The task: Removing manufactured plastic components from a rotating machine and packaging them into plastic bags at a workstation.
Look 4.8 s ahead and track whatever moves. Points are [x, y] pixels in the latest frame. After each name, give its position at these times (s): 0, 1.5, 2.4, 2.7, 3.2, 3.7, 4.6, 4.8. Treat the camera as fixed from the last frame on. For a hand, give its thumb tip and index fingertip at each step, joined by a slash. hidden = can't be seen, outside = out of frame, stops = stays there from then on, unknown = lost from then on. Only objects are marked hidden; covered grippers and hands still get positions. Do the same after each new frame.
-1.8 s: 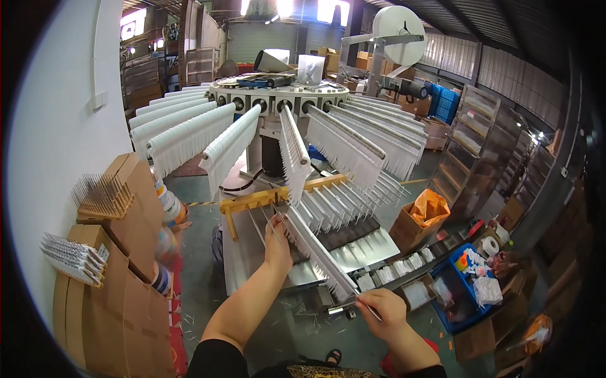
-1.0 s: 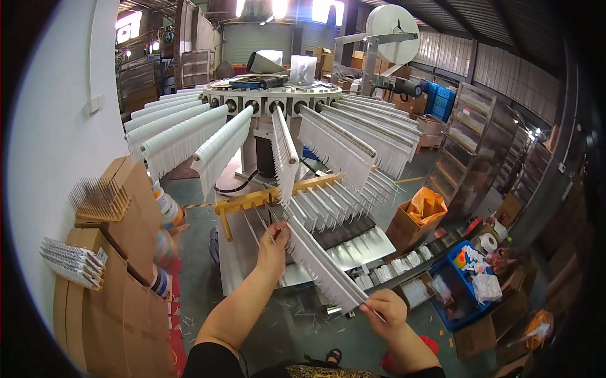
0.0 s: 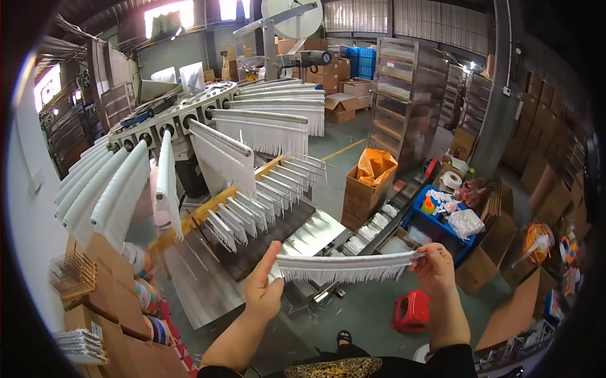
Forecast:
thin metal rod: [352, 259] [314, 83] [257, 90] [258, 89] [259, 91] [312, 104] [343, 224] [314, 241]
row of white plastic picks: [346, 267] [316, 84] [256, 94] [257, 93] [255, 94] [257, 100] stops
left hand: [278, 279]/[277, 247] [315, 243]/[298, 235] [311, 261]/[294, 249] [310, 260]/[294, 249] [303, 267]/[293, 258] [313, 245]/[301, 236] [329, 253]/[324, 252] [299, 259]/[297, 257]
right hand: [436, 246]/[425, 248] [345, 80]/[341, 80] [290, 79]/[286, 82] [287, 81]/[285, 85] [284, 83]/[283, 86] [341, 100]/[340, 101] [349, 213]/[345, 216] [328, 227]/[321, 228]

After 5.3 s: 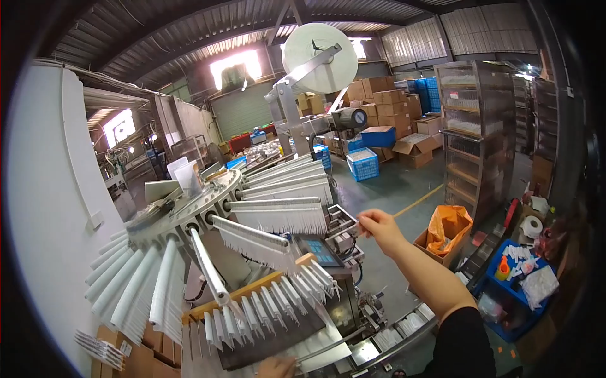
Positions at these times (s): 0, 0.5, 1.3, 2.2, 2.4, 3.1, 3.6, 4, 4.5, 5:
thin metal rod: [327, 347] [323, 340] [324, 344] [339, 374] outside outside outside outside outside outside
row of white plastic picks: hidden hidden hidden hidden hidden [226, 325] [240, 343] outside [267, 372] [292, 377]
left hand: [295, 367]/[293, 360] [295, 367]/[290, 359] [293, 369]/[292, 362] [296, 377]/[304, 371] outside [212, 325]/[214, 317] [227, 331]/[233, 326] [221, 312]/[225, 304] [239, 336]/[242, 331] [250, 335]/[249, 322]
right hand: [361, 218]/[358, 218] [324, 176]/[322, 175] [331, 174]/[331, 176] outside/[349, 369] outside outside outside outside outside outside

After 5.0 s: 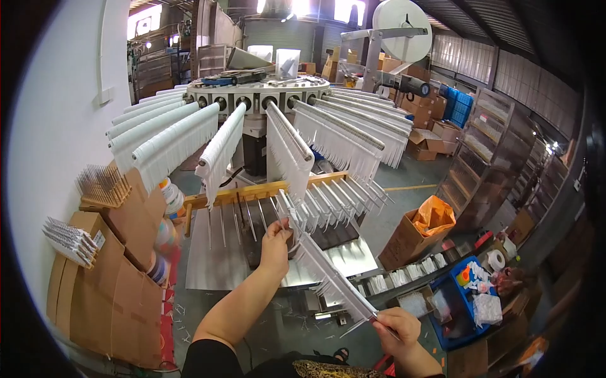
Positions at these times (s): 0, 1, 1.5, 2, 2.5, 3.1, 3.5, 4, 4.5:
thin metal rod: [341, 280] [344, 280] [383, 295] [434, 298] [456, 294] [468, 290] [514, 270] [444, 256] [460, 180]
row of white plastic picks: [333, 282] [331, 275] [370, 301] [403, 322] [412, 332] [395, 315] [417, 300] [429, 266] [446, 191]
left hand: [289, 232]/[289, 219] [276, 221]/[275, 219] [310, 260]/[316, 248] [345, 294]/[349, 289] [361, 301]/[364, 295] [335, 280]/[331, 272] [345, 268]/[347, 263] [374, 262]/[383, 227] [343, 274]/[345, 252]
right hand: [372, 323]/[379, 318] [364, 323]/[373, 318] [421, 334]/[428, 327] [465, 307]/[465, 303] [410, 317]/[382, 309] [460, 309]/[465, 292] [476, 312]/[469, 305] [489, 281]/[481, 279] [492, 206]/[486, 205]

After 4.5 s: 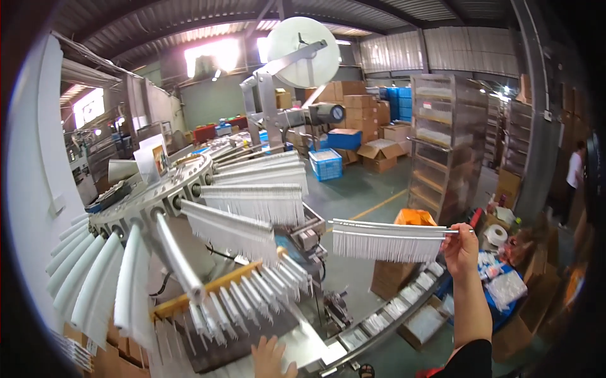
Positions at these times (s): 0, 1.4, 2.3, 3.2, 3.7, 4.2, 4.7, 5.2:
thin metal rod: [400, 227] [293, 154] [255, 166] [287, 324] [266, 323] [266, 323] hidden hidden
row of white plastic picks: [388, 242] [298, 153] [259, 162] [255, 173] hidden hidden hidden hidden
left hand: [292, 363]/[284, 343] [285, 356]/[272, 345] [291, 358]/[279, 350] [300, 362]/[297, 358] outside [511, 291]/[526, 309] [521, 217]/[559, 248] [396, 310]/[396, 316]
right hand: [465, 224]/[456, 227] [330, 138]/[324, 142] [287, 150]/[286, 155] [323, 332]/[310, 331] [359, 352]/[359, 339] outside outside [440, 365]/[436, 365]

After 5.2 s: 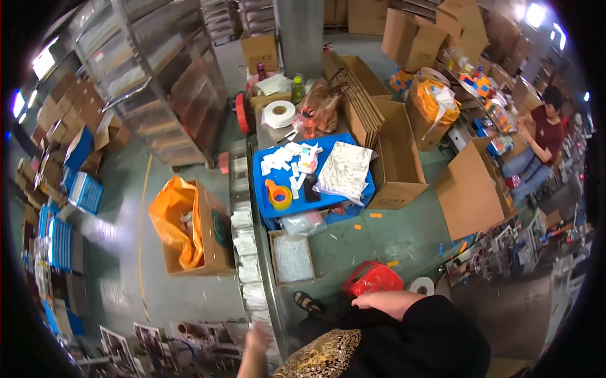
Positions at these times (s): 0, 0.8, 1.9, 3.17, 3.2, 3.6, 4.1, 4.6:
clear bag of white packets: [345, 171] [345, 171] [360, 186] outside outside outside outside outside
left hand: [258, 323]/[265, 323] [282, 272]/[282, 272] [355, 202]/[347, 201] outside outside [460, 362]/[447, 374] outside/[437, 372] [399, 359]/[400, 352]
right hand: [356, 308]/[352, 307] [373, 194]/[372, 193] [378, 169]/[376, 168] outside outside outside outside [328, 377]/[329, 376]

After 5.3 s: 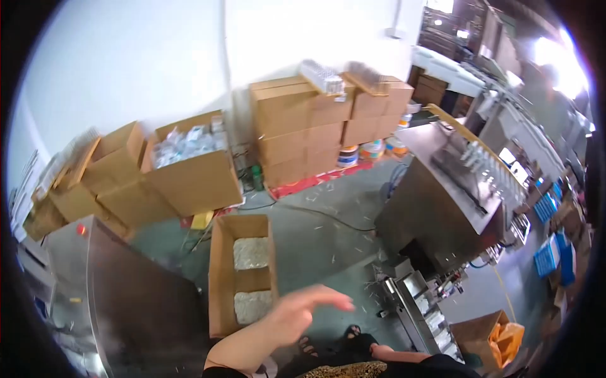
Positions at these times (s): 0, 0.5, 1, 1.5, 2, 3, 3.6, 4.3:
red plastic stool: outside outside outside outside outside outside [341, 358] outside
right hand: [371, 350]/[372, 348] outside outside outside outside outside outside outside

